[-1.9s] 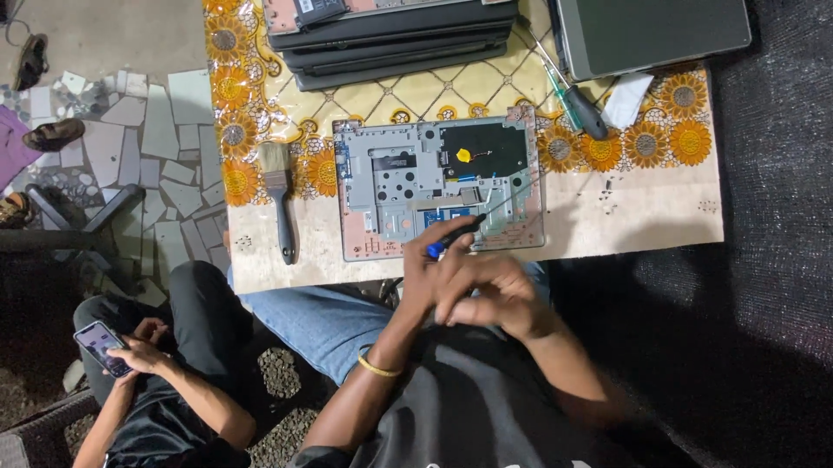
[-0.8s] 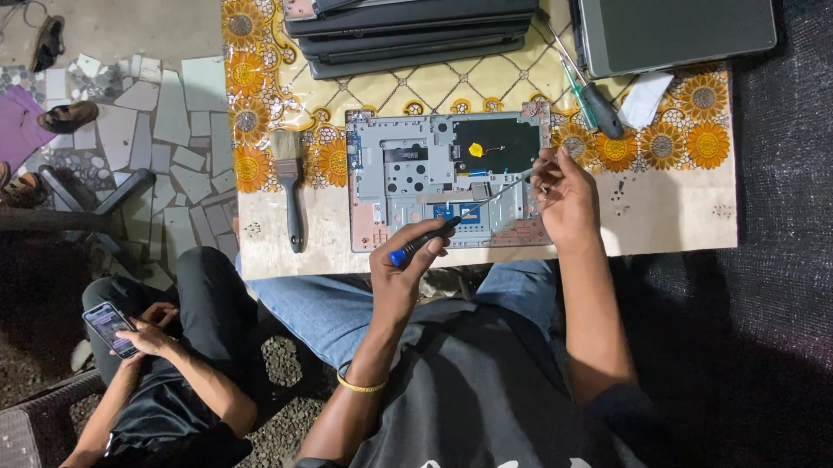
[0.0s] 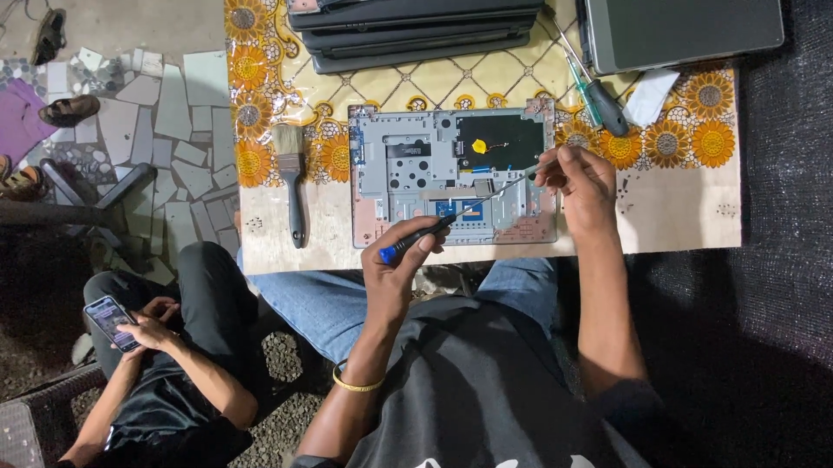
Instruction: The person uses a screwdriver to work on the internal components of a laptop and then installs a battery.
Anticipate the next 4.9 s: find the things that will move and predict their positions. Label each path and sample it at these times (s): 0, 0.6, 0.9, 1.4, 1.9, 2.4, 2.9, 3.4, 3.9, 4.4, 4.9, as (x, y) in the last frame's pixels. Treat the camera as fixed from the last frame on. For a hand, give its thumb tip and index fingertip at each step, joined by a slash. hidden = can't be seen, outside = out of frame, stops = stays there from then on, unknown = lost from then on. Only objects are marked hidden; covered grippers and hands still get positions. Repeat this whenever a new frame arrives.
black screwdriver with blue cap: (449, 220) (454, 245) (438, 242) (365, 123) (414, 92) (413, 84) (424, 48) (443, 43) (433, 38) (434, 38) (451, 39)
left hand: (430, 236)/(436, 220) (448, 271)/(455, 251) (435, 267)/(440, 248) (383, 119)/(380, 113) (429, 95)/(418, 99) (430, 88)/(417, 89) (434, 65)/(443, 40) (450, 54)/(451, 33) (439, 54)/(443, 36) (438, 58)/(443, 29) (454, 56)/(452, 39)
right hand: (564, 148)/(544, 159) (518, 167)/(504, 178) (486, 164)/(471, 173) (430, 209)/(414, 221) (443, 219)/(430, 230) (444, 218)/(431, 229) (416, 46)/(409, 25) (422, 32)/(425, 16) (423, 36)/(419, 14) (429, 35)/(429, 9) (441, 32)/(448, 29)

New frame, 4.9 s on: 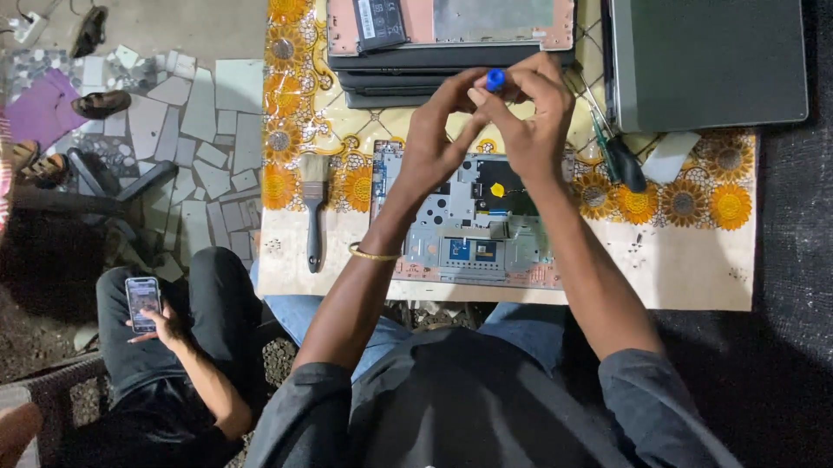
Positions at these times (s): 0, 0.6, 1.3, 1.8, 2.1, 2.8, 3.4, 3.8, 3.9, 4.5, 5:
black screwdriver with blue cap: (485, 97) (488, 108) (470, 114) (472, 121) (474, 127) (488, 122) (474, 109) (440, 108) (467, 132) (526, 181) (536, 185)
left hand: (487, 113)/(486, 97) (494, 116)/(500, 100) (474, 125)/(491, 111) (475, 123)/(482, 106) (474, 138)/(471, 89) (478, 129)/(485, 113) (472, 123)/(481, 109) (466, 127)/(461, 109) (478, 141)/(476, 126) (546, 186)/(548, 168) (552, 192)/(555, 173)
right hand: (477, 92)/(483, 88) (478, 102)/(498, 101) (466, 112)/(469, 96) (467, 112)/(486, 113) (461, 120)/(459, 102) (466, 107)/(482, 112) (468, 106)/(465, 88) (497, 200)/(516, 149) (486, 253)/(480, 236) (501, 284)/(498, 284) (554, 253)/(549, 256)

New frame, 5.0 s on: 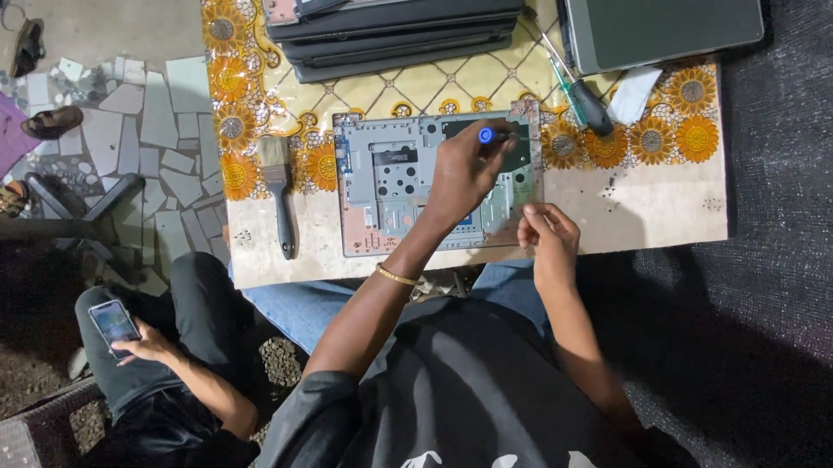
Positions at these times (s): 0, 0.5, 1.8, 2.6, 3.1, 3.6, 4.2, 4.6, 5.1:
black screwdriver with blue cap: (496, 138) (476, 154) (435, 174) (418, 195) (292, 165) (280, 124) (321, 99) (313, 80) (306, 90)
left hand: (512, 142)/(513, 123) (471, 162)/(472, 141) (414, 190)/(413, 169) (409, 215)/(410, 199) (292, 170)/(289, 158) (285, 119)/(282, 118) (318, 107)/(328, 98) (325, 96)/(322, 76) (318, 92)/(332, 87)
right hand: (526, 209)/(522, 212) (566, 143)/(549, 145) (543, 128)/(533, 143) (494, 125)/(480, 141) (388, 194)/(377, 214) (452, 214)/(442, 226) (337, 129)/(326, 73) (305, 78)/(281, 48) (278, 79)/(256, 50)

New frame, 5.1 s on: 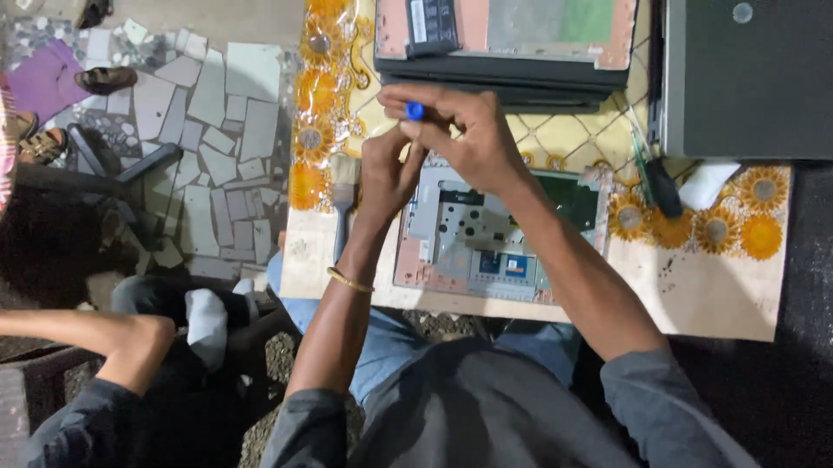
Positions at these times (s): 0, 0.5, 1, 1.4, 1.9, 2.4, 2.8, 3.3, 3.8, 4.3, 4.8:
black screwdriver with blue cap: (416, 127) (437, 119) (423, 113) (423, 118) (420, 108) (431, 126) (436, 116) (433, 115) (434, 115) (424, 115) (427, 111)
left hand: (424, 129)/(433, 124) (434, 128)/(436, 118) (425, 123)/(433, 107) (430, 116)/(435, 103) (425, 110)/(424, 105) (438, 117)/(436, 105) (437, 120)/(446, 93) (435, 119)/(445, 94) (438, 123)/(433, 102) (430, 115)/(426, 96) (435, 111)/(429, 93)
right hand: (400, 117)/(386, 86) (428, 104)/(421, 70) (405, 106)/(392, 65) (405, 109)/(401, 77) (401, 95)/(420, 77) (413, 97)/(412, 74) (426, 96)/(419, 66) (420, 101)/(418, 80) (425, 109)/(431, 81) (434, 110)/(431, 83) (444, 107)/(440, 82)

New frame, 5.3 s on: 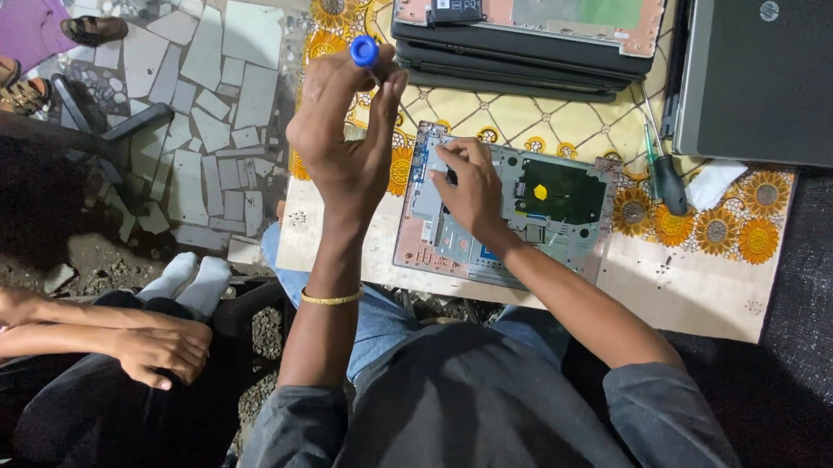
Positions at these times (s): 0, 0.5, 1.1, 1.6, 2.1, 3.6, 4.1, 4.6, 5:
black screwdriver with blue cap: (384, 78) (391, 84) (363, 171) (363, 205) (339, 229) (325, 204) (350, 141) (401, 97) (414, 96)
left hand: (398, 74)/(386, 54) (406, 79)/(397, 60) (361, 163)/(360, 145) (353, 200)/(345, 182) (323, 224)/(317, 208) (306, 196)/(300, 189) (336, 136)/(329, 123) (409, 96)/(404, 84) (423, 98)/(419, 83)
right hand: (433, 173)/(438, 149) (434, 182)/(438, 147) (498, 213)/(500, 202) (525, 249)/(519, 246) (519, 243)/(516, 243) (434, 144)/(436, 127) (434, 153)/(437, 139) (436, 159)/(443, 139) (436, 160)/(444, 141)

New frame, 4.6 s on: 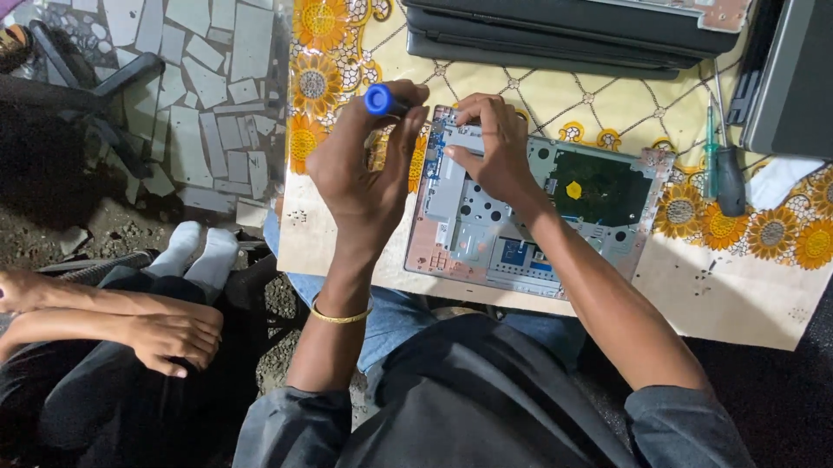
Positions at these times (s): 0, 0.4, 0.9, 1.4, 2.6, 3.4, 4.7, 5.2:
black screwdriver with blue cap: (407, 112) (425, 107) (439, 102) (465, 119) (394, 161) (400, 268) (364, 269) (363, 269)
left hand: (418, 110)/(412, 95) (436, 109)/(431, 90) (449, 109)/(449, 89) (487, 121)/(472, 89) (404, 150)/(387, 149) (373, 262)/(374, 261) (332, 267)/(333, 260) (330, 267)/(331, 260)
right hand: (451, 149)/(459, 126) (450, 150)/(460, 128) (450, 151)/(461, 128) (447, 138)/(462, 113) (448, 144)/(458, 115) (663, 266)/(670, 257) (686, 280)/(696, 278) (698, 269)/(708, 269)

